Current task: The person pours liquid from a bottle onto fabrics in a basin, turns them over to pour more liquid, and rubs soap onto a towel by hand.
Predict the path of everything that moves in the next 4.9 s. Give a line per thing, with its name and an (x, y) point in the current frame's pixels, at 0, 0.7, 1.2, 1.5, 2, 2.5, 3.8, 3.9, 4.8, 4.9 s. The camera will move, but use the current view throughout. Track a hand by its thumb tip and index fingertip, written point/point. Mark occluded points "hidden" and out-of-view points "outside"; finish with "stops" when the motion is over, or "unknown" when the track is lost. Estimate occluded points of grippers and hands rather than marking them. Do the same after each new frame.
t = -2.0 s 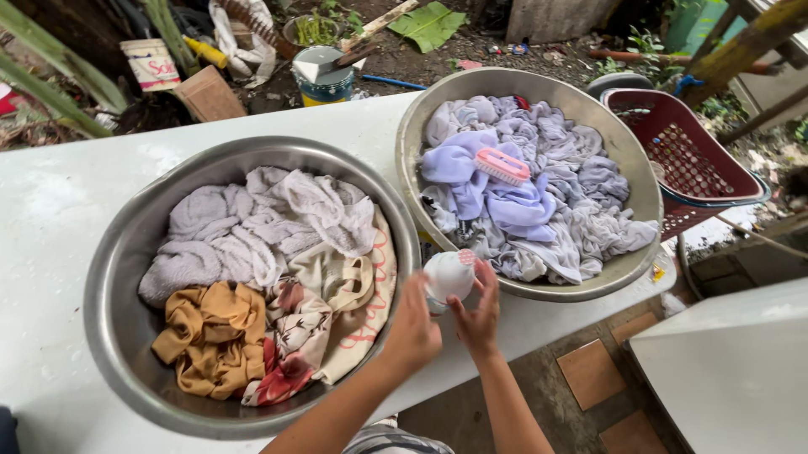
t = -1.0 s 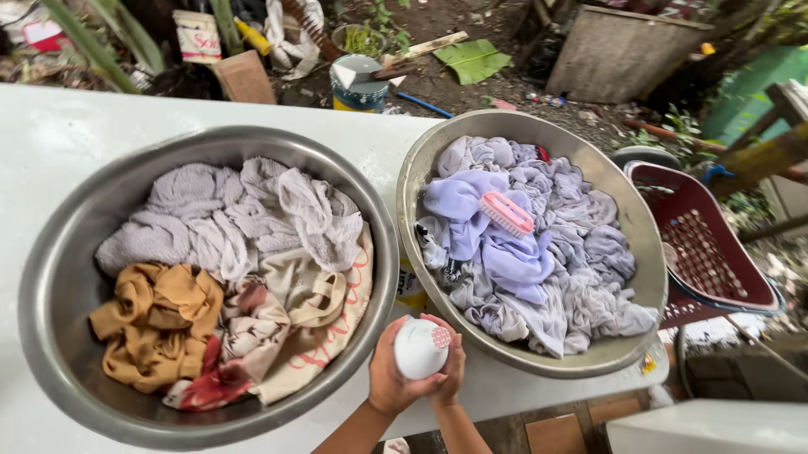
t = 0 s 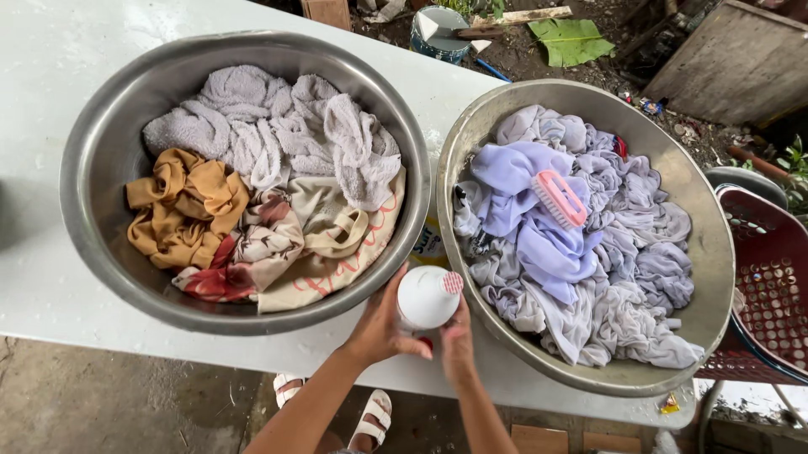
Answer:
white plastic bottle: (427, 298) (421, 291) (421, 289) (419, 289) (428, 281) (426, 280) (426, 280) (426, 274) (429, 280) (431, 282)
red and clear plastic label: hidden hidden hidden hidden (411, 307) (410, 306) (410, 306) (410, 306) (430, 317) (432, 318)
left hand: (424, 358)/(397, 267) (426, 331)/(399, 268) (424, 325)/(411, 269) (414, 335)/(395, 271) (395, 315)/(394, 311) (405, 328)/(375, 293) (417, 339)/(402, 306) (418, 324)/(384, 281) (434, 317)/(414, 255) (434, 320)/(414, 258)
right hand: (452, 323)/(451, 287) (427, 322)/(441, 290) (423, 316)/(429, 301) (419, 318)/(423, 304) (425, 322)/(427, 322) (427, 336)/(445, 318) (476, 337)/(497, 320) (460, 337)/(491, 314) (436, 310)/(439, 304) (441, 309)/(443, 301)

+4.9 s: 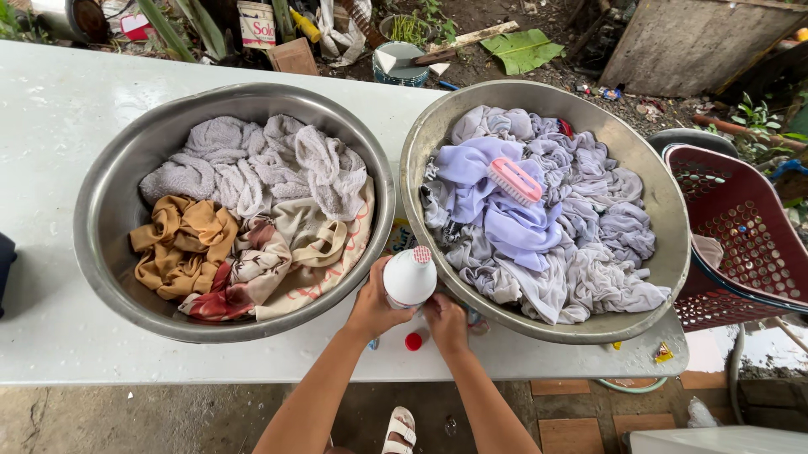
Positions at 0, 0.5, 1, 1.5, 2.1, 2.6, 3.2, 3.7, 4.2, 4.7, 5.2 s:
white plastic bottle: (409, 277) (412, 282) (409, 281) (410, 280) (409, 282) (420, 274) (419, 277) (412, 279) (418, 279) (407, 292) (397, 290)
red and clear plastic label: (417, 312) (428, 316) hidden hidden (436, 304) (432, 305) (426, 306) stops
left hand: (415, 309)/(389, 256) (412, 319)/(399, 261) (419, 318)/(403, 262) (418, 314)/(399, 258) (411, 321)/(402, 264) (433, 286)/(416, 246) (434, 291)/(421, 251) (435, 289)/(406, 248) (433, 278)/(417, 252) (422, 281)/(415, 255) (412, 286)/(405, 253)
right hand: (427, 305)/(428, 298) (417, 322)/(432, 296) (428, 310)/(428, 300) (424, 311)/(426, 291) (442, 301)/(437, 298) (442, 325)/(468, 301) (425, 304)/(428, 302) (445, 319)/(454, 310) (413, 311)/(438, 279) (433, 300)/(435, 293) (427, 320)/(436, 298)

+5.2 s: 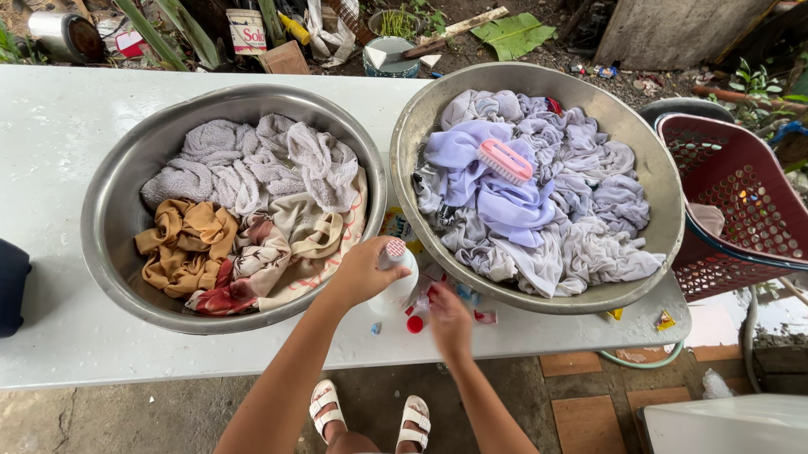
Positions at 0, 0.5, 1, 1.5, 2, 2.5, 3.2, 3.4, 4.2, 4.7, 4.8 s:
white plastic bottle: (394, 277) (407, 273) (397, 289) (405, 280) (406, 276) (395, 277) (390, 271) (393, 272) (384, 292) stops
red bottle cap: (414, 324) (414, 324) (414, 324) (414, 324) (414, 324) (414, 324) (414, 324) (414, 324) (451, 309) (452, 320) (453, 317)
red and clear plastic label: (427, 299) (416, 315) (436, 300) (424, 309) (431, 306) (433, 297) (437, 293) (427, 289) (430, 285) (420, 298) (418, 301)
left hand: (408, 271)/(399, 240) (419, 271)/(407, 242) (408, 286)/(420, 253) (415, 268)/(405, 245) (420, 267)/(402, 244) (398, 271)/(404, 250) (396, 287)/(393, 246) (410, 301)/(373, 248) (416, 335)/(419, 330) (449, 318)/(452, 279) (442, 322)/(450, 289)
right hand: (427, 306)/(435, 285) (406, 305)/(421, 291) (437, 305)/(450, 272) (418, 298)/(420, 275) (434, 289)/(437, 287) (404, 298)/(417, 267) (445, 290)/(448, 288) (441, 309)/(454, 280) (461, 316)/(469, 293) (455, 329)/(460, 294) (456, 328)/(462, 296)

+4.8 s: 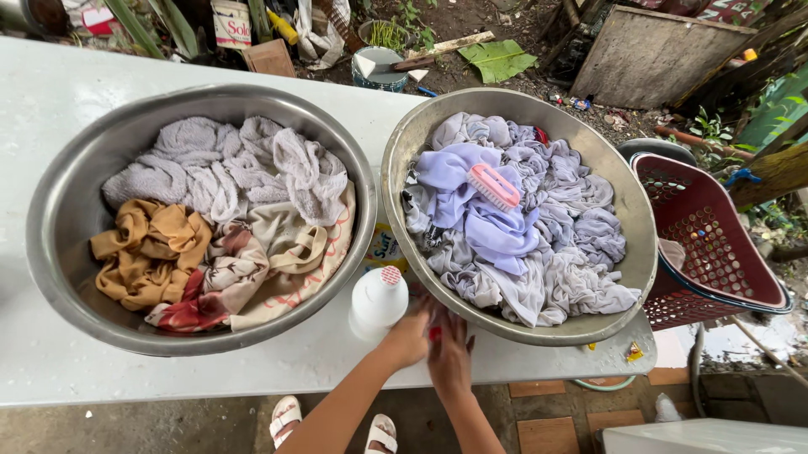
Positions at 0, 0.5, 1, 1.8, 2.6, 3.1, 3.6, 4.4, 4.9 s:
pale grey terry towel: (299, 172) (299, 172) (299, 172) (167, 39) (213, 54) (245, 242) (249, 240) (219, 245) (220, 259)
pink scrub brush: (494, 185) (494, 185) (494, 185) (494, 185) (494, 185) (493, 191) (492, 196) (227, 213) (281, 124)
red and clear plastic label: (412, 323) (402, 341) (402, 341) hidden hidden hidden hidden hidden hidden
left hand: (422, 337)/(432, 303) (298, 390)/(303, 360) (216, 387)/(217, 359) (186, 145)/(178, 96) (35, 26)/(54, 14) (93, 253)/(93, 256) (71, 253)/(67, 249) (55, 269)/(63, 276) (76, 280)/(78, 287)
right hand: (436, 343)/(444, 311) (420, 377)/(423, 354) (334, 271)/(342, 266) outside unknown

